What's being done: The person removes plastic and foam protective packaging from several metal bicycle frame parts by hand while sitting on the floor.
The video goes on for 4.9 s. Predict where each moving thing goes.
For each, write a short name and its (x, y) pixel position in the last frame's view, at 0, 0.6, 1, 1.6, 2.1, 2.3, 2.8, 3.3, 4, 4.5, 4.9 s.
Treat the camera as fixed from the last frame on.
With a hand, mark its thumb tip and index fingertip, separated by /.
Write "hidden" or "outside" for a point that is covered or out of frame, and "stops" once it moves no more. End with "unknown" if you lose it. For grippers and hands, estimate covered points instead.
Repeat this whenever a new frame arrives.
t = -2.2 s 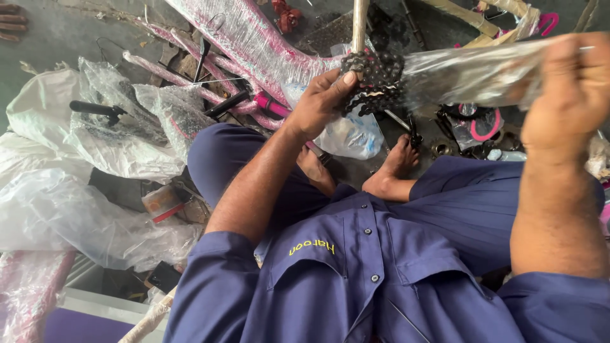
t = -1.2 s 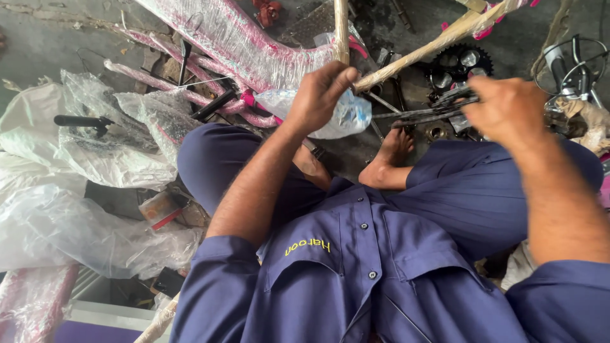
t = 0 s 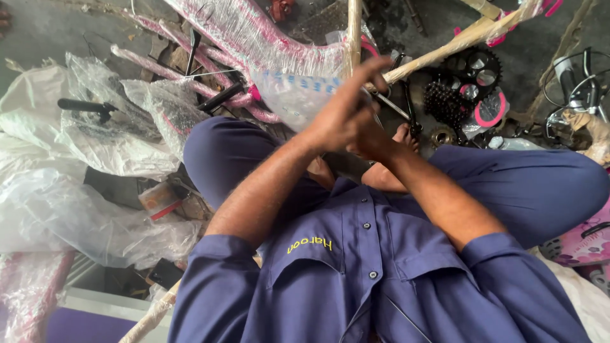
black bicycle chain: hidden hidden hidden (306, 22) (380, 26) (392, 68) (382, 123) (356, 166) (377, 130) (389, 125) (390, 116)
clear plastic chain sleeve: hidden hidden hidden (304, 19) (393, 19) (408, 67) (385, 118) (354, 161) (377, 130) (388, 125) (391, 116)
plastic bag with blue print: (303, 98) (301, 100) (298, 113) (294, 114) (325, 105) (334, 101) (309, 99) (334, 161) (313, 129) (322, 136) (333, 137)
left hand: (367, 113)/(390, 64) (346, 111)/(363, 82) (355, 118)/(365, 97) (359, 118)/(360, 104) (351, 72)/(329, 40) (350, 52)/(357, 44) (384, 96)/(378, 98) (371, 125)/(368, 133) (369, 101)/(364, 81) (367, 103)/(363, 83) (371, 102)/(368, 82)
right hand: (351, 110)/(348, 98) (368, 145)/(361, 137) (340, 34)/(340, 24) (308, 12)/(315, 10) (412, 15)/(403, 10) (453, 76)/(420, 56) (375, 153)/(368, 143) (371, 165)/(362, 153) (393, 150)/(384, 125) (391, 138)/(383, 118) (388, 125)/(386, 108)

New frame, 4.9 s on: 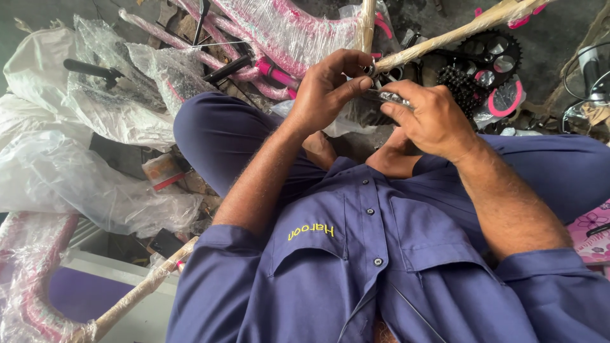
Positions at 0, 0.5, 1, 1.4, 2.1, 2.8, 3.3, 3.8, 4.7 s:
black bicycle chain: (389, 98) (398, 86) (379, 71) (414, 65) (429, 101) (395, 90) (394, 102) (365, 111) (365, 111)
clear plastic chain sleeve: (389, 98) (413, 86) (448, 83) (506, 74) (377, 117) hidden hidden hidden hidden
plastic bag with blue print: (329, 116) (336, 132) (347, 126) (356, 127) (333, 101) (226, 47) (95, 100) (99, 91) (78, 89)
left hand: (369, 82)/(368, 60) (361, 89)/(370, 81) (359, 89)/(359, 82) (373, 101)/(373, 80) (386, 125)/(397, 105) (194, 31)/(186, 27) (35, 109)/(7, 106) (59, 143)/(41, 141) (136, 124)/(126, 123)
right hand: (385, 107)/(385, 89) (445, 82)/(441, 66) (498, 72)/(493, 68) (529, 64)/(527, 70) (355, 122)/(352, 109) (399, 98)/(409, 87) (517, 60)/(512, 55) (347, 103)/(360, 100) (318, 113)/(336, 106)

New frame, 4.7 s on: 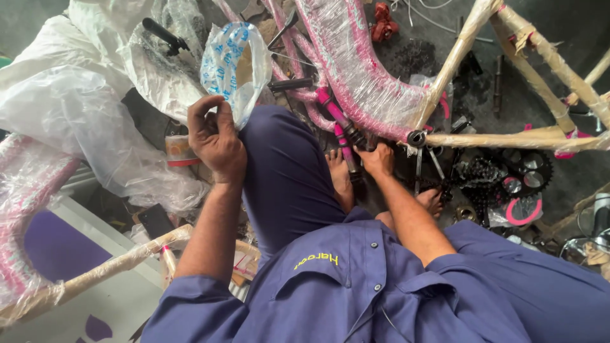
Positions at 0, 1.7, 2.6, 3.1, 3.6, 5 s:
plastic bag with blue print: (234, 67) (177, 130) (225, 112) (210, 130) stops
wrapped pink bicycle frame: (372, 93) (372, 93) (372, 93) (372, 93) (372, 93) (371, 64)
bubble wrap pouch with pink part: (294, 84) (294, 84) (294, 84) (248, 55) (225, 22) (291, 44)
left hand: (225, 105)/(218, 100) (193, 148)/(183, 159) (242, 110)/(223, 98) (268, 100)/(225, 76) (239, 58)/(218, 42) (347, 23)/(331, 33)

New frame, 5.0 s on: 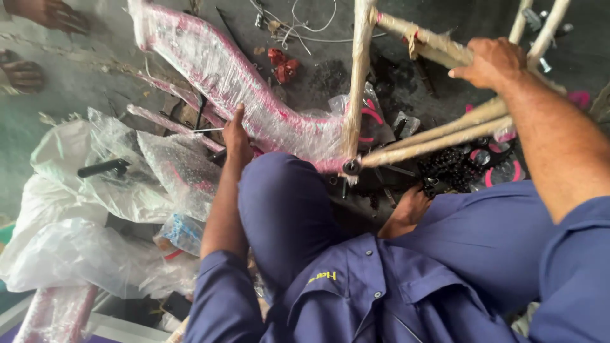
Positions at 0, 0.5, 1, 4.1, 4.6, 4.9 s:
wrapped pink bicycle frame: (281, 124) (312, 120) (427, 62) hidden hidden hidden
left hand: (239, 105)/(238, 110) (184, 58)/(184, 40) (264, 10)/outside unknown
right hand: (449, 76)/(471, 52) (568, 42)/(600, 43) outside (408, 149)/(413, 124) (399, 151)/(403, 126) (399, 149)/(404, 126)

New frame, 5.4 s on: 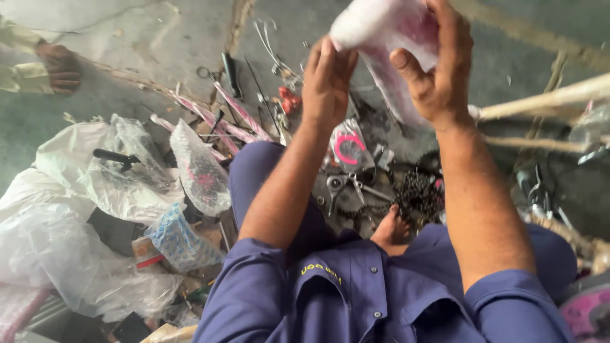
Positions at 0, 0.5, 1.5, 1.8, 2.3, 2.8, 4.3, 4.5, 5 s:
wrapped pink bicycle frame: (405, 81) (388, 81) (389, 83) (383, 78) (390, 67) (321, 62) (445, 109) (439, 102) (443, 100)
metal pliers: hidden hidden hidden hidden hidden hidden (591, 114) (601, 55) (558, 76)
left hand: (326, 48)/(335, 37) (335, 52)/(337, 50) (334, 63)/(341, 51) (335, 66)/(341, 46) (322, 66)/(326, 43) (284, 51)/(283, 34) (423, 99)/(402, 60) (423, 93)/(400, 50) (426, 94)/(400, 56)
right hand: (396, 60)/(431, 17) (384, 58)/(412, 16) (383, 59)/(410, 19) (380, 62)/(407, 19) (380, 62)/(410, 20) (401, 142)/(417, 116) (529, 112)/(541, 88) (508, 67)/(516, 45) (492, 89)/(507, 71)

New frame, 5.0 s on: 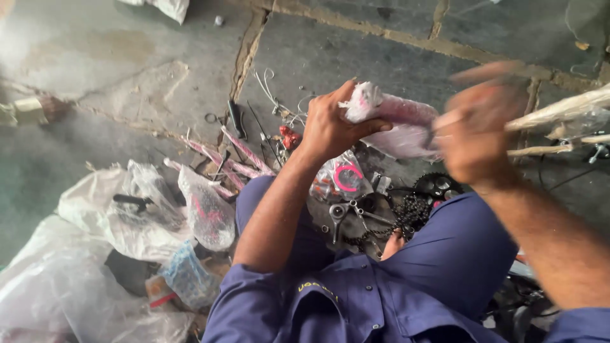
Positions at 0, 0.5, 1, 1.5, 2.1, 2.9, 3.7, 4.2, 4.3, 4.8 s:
wrapped pink bicycle frame: (405, 131) (409, 126) (393, 125) (406, 123) (410, 138) (406, 142) (401, 147) (398, 144) stops
metal pliers: (491, 105) (491, 92) (386, 108) hidden hidden hidden hidden hidden hidden hidden
left hand: (388, 127)/(362, 95) (384, 123)/(358, 94) (374, 115)/(347, 72) (390, 100)/(368, 84) (397, 131)/(365, 98) (395, 133)/(363, 103) (395, 132)/(361, 99) (394, 138)/(361, 104) stops
right hand: (440, 120)/(445, 104) (459, 109)/(477, 76) (413, 128)/(413, 105) (532, 228)/(554, 225) (491, 130)/(493, 122) (376, 112)/(378, 92) (391, 126)/(368, 118) (383, 125)/(369, 113) (395, 121)/(373, 113) (388, 132)/(363, 119)

